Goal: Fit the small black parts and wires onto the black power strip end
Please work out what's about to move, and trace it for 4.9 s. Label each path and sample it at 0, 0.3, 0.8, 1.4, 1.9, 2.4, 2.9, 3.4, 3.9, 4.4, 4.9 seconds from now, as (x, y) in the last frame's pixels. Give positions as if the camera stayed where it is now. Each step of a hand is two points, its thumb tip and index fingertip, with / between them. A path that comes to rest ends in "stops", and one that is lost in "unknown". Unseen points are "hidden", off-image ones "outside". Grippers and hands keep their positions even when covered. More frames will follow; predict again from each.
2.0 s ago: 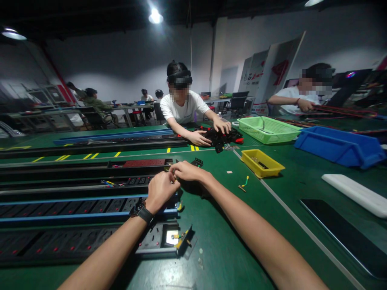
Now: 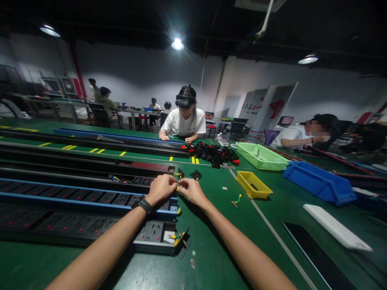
black plastic end cap: (203, 202) (203, 202) (195, 195) (183, 187) (180, 187) hidden hidden hidden (181, 188) stops
short yellow-green wire: (236, 201) (236, 201) (236, 201) (236, 201) (236, 201) (230, 202) (224, 202) (176, 199) (173, 202) (177, 200) (184, 209)
left hand: (176, 184)/(177, 184) (179, 184)/(179, 185) (177, 184)/(178, 185) (178, 184)/(179, 185) (174, 184)/(177, 185) (179, 183)/(180, 180) (174, 179)/(178, 176) (172, 186)/(175, 187) (167, 190)/(171, 191) (173, 196)/(174, 197) (180, 207)/(177, 210)
right hand: (179, 190)/(176, 184) (200, 181)/(193, 175) (198, 207)/(195, 192) (182, 195)/(179, 178) (195, 185)/(190, 177) unknown

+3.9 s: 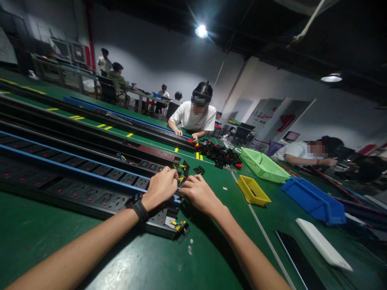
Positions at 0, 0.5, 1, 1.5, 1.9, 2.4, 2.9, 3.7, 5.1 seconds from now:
short yellow-green wire: (179, 190) (182, 189) (186, 199) (186, 199) (184, 197) (183, 200) (182, 197) stops
black plastic end cap: (199, 170) (199, 170) (197, 169) (202, 177) (190, 199) (188, 202) (191, 180) (185, 179) (184, 200)
left hand: (173, 178)/(175, 180) (177, 185)/(178, 186) (183, 196)/(179, 199) (182, 196)/(178, 200) (182, 195)/(178, 199) (182, 194)/(178, 199) (176, 171)/(178, 175) (180, 176)/(182, 174) (177, 200)/(183, 197)
right hand: (184, 193)/(179, 194) (194, 191)/(182, 195) (199, 172)/(198, 167) (202, 180)/(203, 183) (187, 207)/(186, 195) (187, 210)/(179, 196) (194, 181)/(191, 173) (183, 181)/(182, 173) (188, 208)/(181, 193)

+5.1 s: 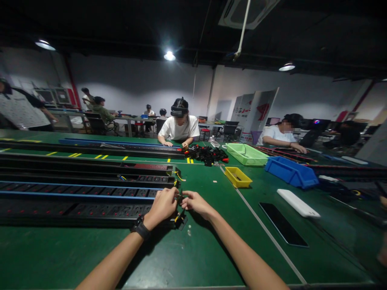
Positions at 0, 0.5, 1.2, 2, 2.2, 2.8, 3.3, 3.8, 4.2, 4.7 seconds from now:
black plastic end cap: (181, 199) (183, 197) (203, 188) hidden hidden (197, 195) (194, 197) (207, 173) stops
black plastic end cap: (178, 172) (178, 172) (178, 172) (178, 172) (182, 171) (188, 175) (188, 175) (189, 174) (202, 191) (186, 198)
right hand: (185, 204)/(178, 194) (179, 196)/(178, 195) (207, 190)/(206, 189) (181, 172)/(181, 172) (185, 171)/(184, 172) (200, 188)/(200, 188) (198, 193)/(195, 189) (194, 174)/(190, 171) (210, 188)/(207, 187) (191, 201)/(191, 202)

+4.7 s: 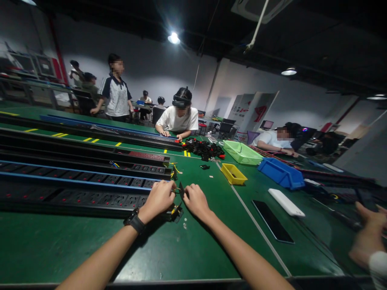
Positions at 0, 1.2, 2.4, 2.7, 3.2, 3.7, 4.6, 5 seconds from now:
black plastic end cap: (204, 167) (204, 167) (190, 164) (180, 163) (176, 164) (177, 164) (179, 161) (180, 161)
left hand: (171, 192)/(175, 191) (171, 192)/(175, 191) (171, 193)/(174, 192) (171, 193)/(175, 192) (172, 193)/(175, 193) (172, 193)/(175, 193) (172, 162)/(174, 162) (175, 162)/(174, 163)
right hand: (187, 194)/(186, 195) (181, 194)/(177, 190) (190, 165)/(190, 163) (179, 162)/(177, 164) (172, 167)/(172, 162) (173, 168)/(174, 161) (180, 164)/(176, 160) (179, 165)/(175, 161)

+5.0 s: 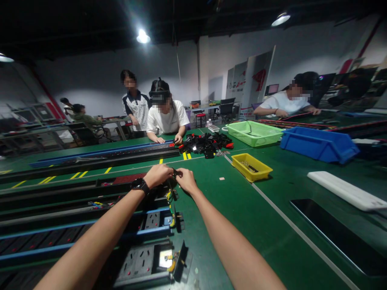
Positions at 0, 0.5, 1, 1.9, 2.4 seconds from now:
black plastic end cap: (176, 172) (175, 175) (173, 176) (170, 181) (170, 181)
left hand: (170, 176)/(170, 178) (171, 175)/(171, 177) (167, 176)/(167, 173) outside/(136, 285) outside
right hand: (177, 177)/(172, 174) (175, 179)/(170, 175) (178, 180)/(171, 174) (197, 196)/(190, 193) (208, 223)/(208, 222)

